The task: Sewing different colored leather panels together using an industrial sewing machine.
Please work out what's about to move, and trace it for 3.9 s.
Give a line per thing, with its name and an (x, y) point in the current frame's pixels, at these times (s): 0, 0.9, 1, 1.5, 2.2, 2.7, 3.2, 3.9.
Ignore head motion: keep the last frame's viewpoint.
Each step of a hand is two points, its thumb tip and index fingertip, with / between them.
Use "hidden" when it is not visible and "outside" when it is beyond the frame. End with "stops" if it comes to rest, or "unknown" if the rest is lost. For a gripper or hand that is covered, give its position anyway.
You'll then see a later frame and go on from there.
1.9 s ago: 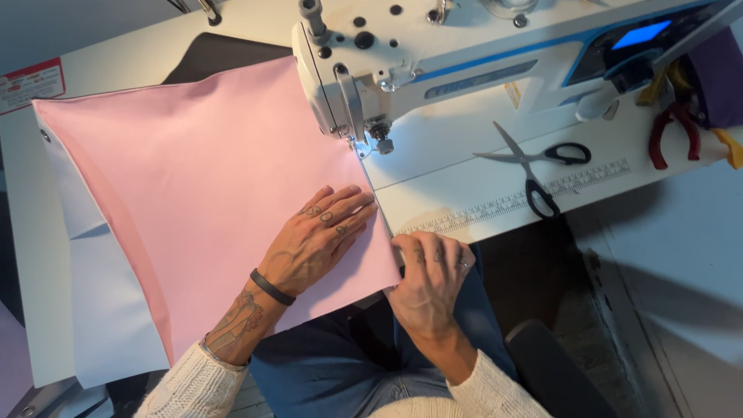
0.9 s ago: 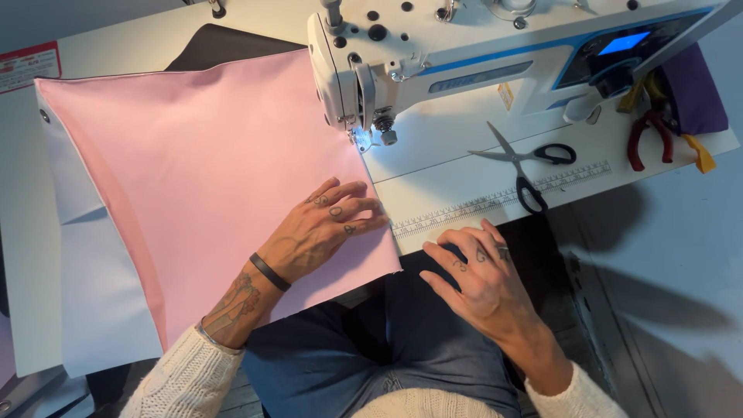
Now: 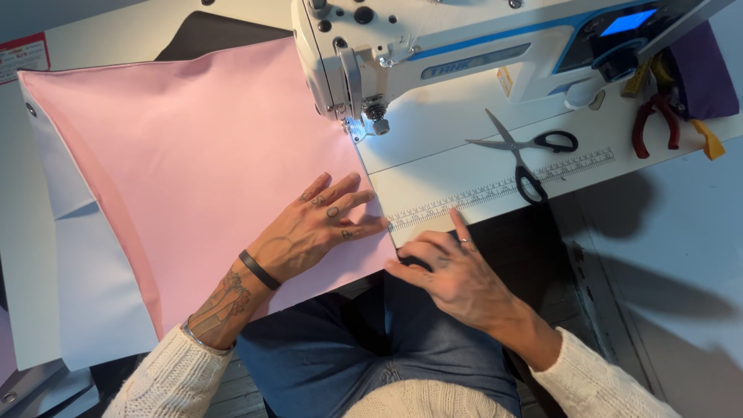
pink, white and black leather bag: (216, 178) (218, 180) (216, 181) (215, 179) (226, 185) (225, 182) (217, 182) (214, 201)
left hand: (354, 222)/(385, 224) (353, 230)/(382, 230) (354, 235)/(385, 233) (348, 237)/(375, 245) (344, 243)/(375, 246) (349, 213)/(366, 191) (342, 179)/(358, 155) (330, 191)/(347, 167)
right hand: (411, 265)/(390, 254) (397, 254)/(401, 257) (395, 255)/(401, 258) (394, 256)/(397, 258) (408, 250)/(385, 248) (406, 255)/(384, 250) (404, 251)/(379, 249) (409, 264)/(383, 262)

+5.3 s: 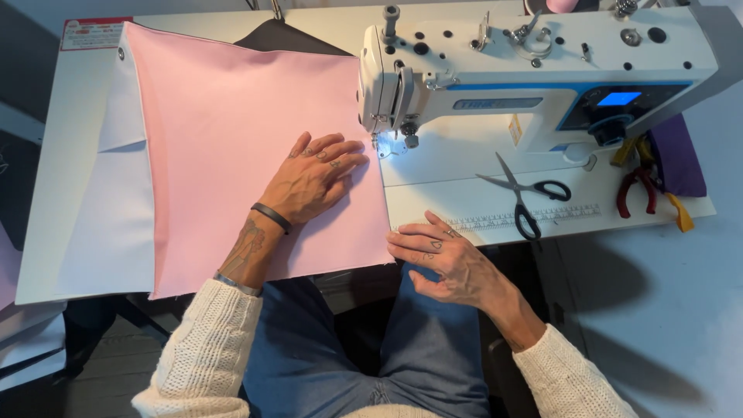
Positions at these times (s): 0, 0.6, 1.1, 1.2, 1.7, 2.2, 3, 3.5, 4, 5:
pink, white and black leather bag: (258, 160) (264, 160) (261, 155) (261, 153) (264, 153) (262, 152) (258, 136) (254, 117) (253, 105) (256, 86)
left hand: (347, 182)/(364, 162) (343, 175)/(364, 155) (340, 168)/(361, 150) (340, 168)/(361, 149) (340, 165)/(363, 147) (340, 162)/(361, 146) (337, 146)/(358, 131) (332, 123)/(354, 110) (351, 162)/(351, 129) (347, 139)/(349, 106)
right hand: (408, 271)/(388, 251) (406, 265)/(386, 242) (404, 261)/(387, 235) (405, 261)/(388, 235) (403, 256)/(386, 232) (406, 248)/(388, 229) (403, 231)/(384, 211) (397, 209)/(377, 193) (391, 193)/(375, 177) (389, 187)/(372, 165)

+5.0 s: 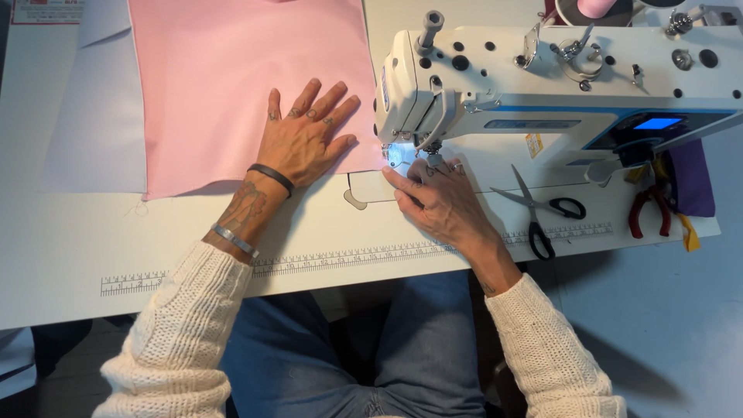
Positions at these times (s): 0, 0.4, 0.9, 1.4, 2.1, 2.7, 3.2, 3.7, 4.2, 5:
pink, white and black leather bag: (255, 75) (259, 79) (258, 79) (255, 79) (254, 80) (241, 90) (243, 72) (247, 149) (237, 250) (228, 278)
left hand: (355, 138)/(357, 101) (353, 139)/(353, 100) (355, 135)/(353, 97) (355, 139)/(353, 99) (356, 143)/(352, 103) (340, 140)/(350, 110) (350, 103)/(354, 93) (366, 135)/(341, 130) (340, 159)/(325, 160) (347, 183)/(329, 185)
right hand: (400, 194)/(382, 168) (448, 238)/(443, 211) (568, 192)/(590, 171) (568, 193)/(565, 204) (557, 194)/(587, 170) (564, 246)/(582, 229) (734, 314)/(734, 283) (644, 267)/(662, 257) outside (742, 138)/outside

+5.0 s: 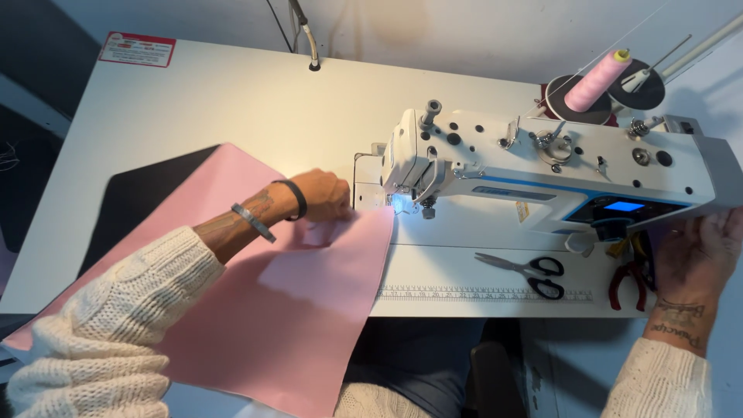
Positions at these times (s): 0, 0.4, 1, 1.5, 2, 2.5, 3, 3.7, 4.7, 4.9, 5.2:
pink, white and black leather bag: (232, 290) (226, 315) (193, 366) (164, 407) outside outside (51, 389) outside (74, 162) (137, 152) (172, 137)
black-handled scissors: (526, 272) (526, 272) (523, 269) (465, 364) (336, 348) (293, 316) (363, 268) (413, 238) (429, 285) (456, 292) (441, 295)
left hand: (351, 217)/(335, 217) (343, 278)/(327, 291) outside (199, 381)/(185, 385) (178, 374)/(158, 389) (178, 360)/(162, 375) outside outside outside (40, 57)/(37, 43) (221, 215)/(198, 150)
right hand: (706, 215)/(731, 188) (698, 249)/(703, 239) (553, 281)/(546, 260) (487, 380)/(482, 365) (338, 382)/(362, 374) (295, 348)/(324, 339) (365, 291)/(379, 302) (413, 256)/(420, 275) (437, 327)/(433, 332) (461, 329)/(456, 333) (449, 335)/(452, 334)

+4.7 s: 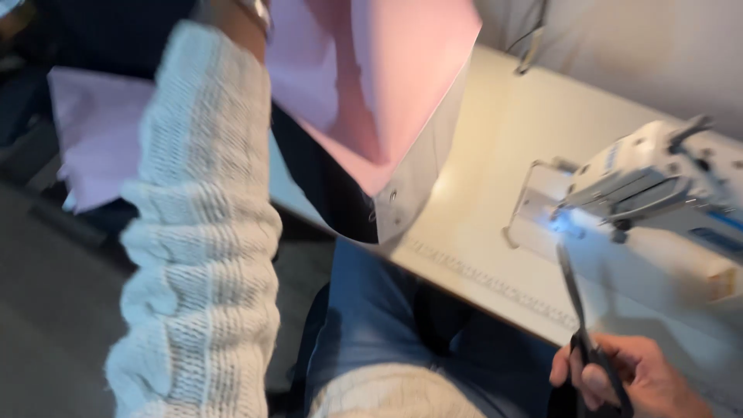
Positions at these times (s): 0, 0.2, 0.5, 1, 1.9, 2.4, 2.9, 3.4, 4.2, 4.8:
pink, white and black leather bag: (366, 99) (405, 108) (447, 104) (424, 135) (425, 179) (402, 174) (413, 178) (437, 158) (381, 175) (401, 234)
black-handled scissors: (582, 331) (594, 357) (578, 350) (557, 348) (438, 304) (404, 267) (404, 248) (472, 353) (564, 383) (494, 358)
left hand: (343, 39)/(344, 31) (394, 22)/(395, 13) (444, 178)/(459, 120) (410, 176)/(396, 190) (389, 234)/(386, 231) (380, 245)/(380, 250) (370, 245)/(374, 253) (338, 217)/(338, 151) (502, 186)/(497, 177) (444, 278)/(443, 277)
right hand: (582, 373)/(563, 381) (592, 397)/(577, 400) (579, 394)/(576, 397) (547, 380)/(543, 384) (460, 303)/(445, 353) (412, 267)/(407, 312) (403, 248)/(407, 291) (486, 391)/(483, 397) (554, 412)/outside (492, 393)/(509, 401)

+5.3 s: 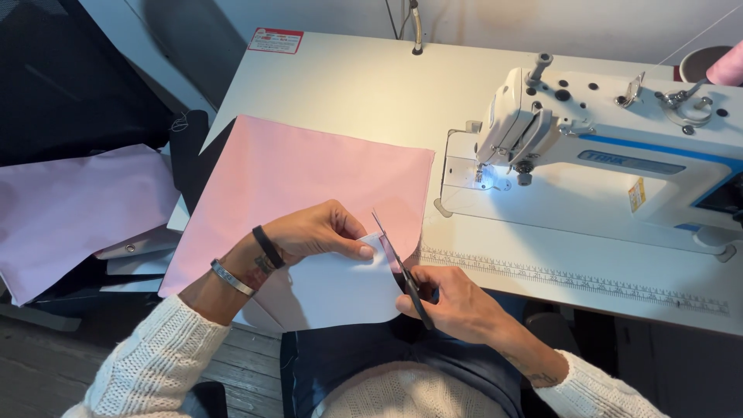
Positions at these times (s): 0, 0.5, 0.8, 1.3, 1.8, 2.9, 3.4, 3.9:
pink, white and black leather bag: (308, 215) (304, 214) (294, 223) (348, 236) outside (13, 177) hidden hidden
black-handled scissors: (405, 273) (419, 270) (449, 234) (498, 255) (516, 241) (478, 291) outside hidden
left hand: (364, 253)/(367, 257) (366, 250)/(372, 249) (384, 208)/(393, 203) (207, 204)/(205, 195) outside (327, 263)/(338, 250) (432, 386)/(439, 382) outside
right hand: (399, 304)/(419, 310) (409, 274)/(404, 291) (444, 263)/(441, 274) (488, 284)/(484, 294) (511, 262)/(499, 283) (463, 322)/(463, 316) outside outside

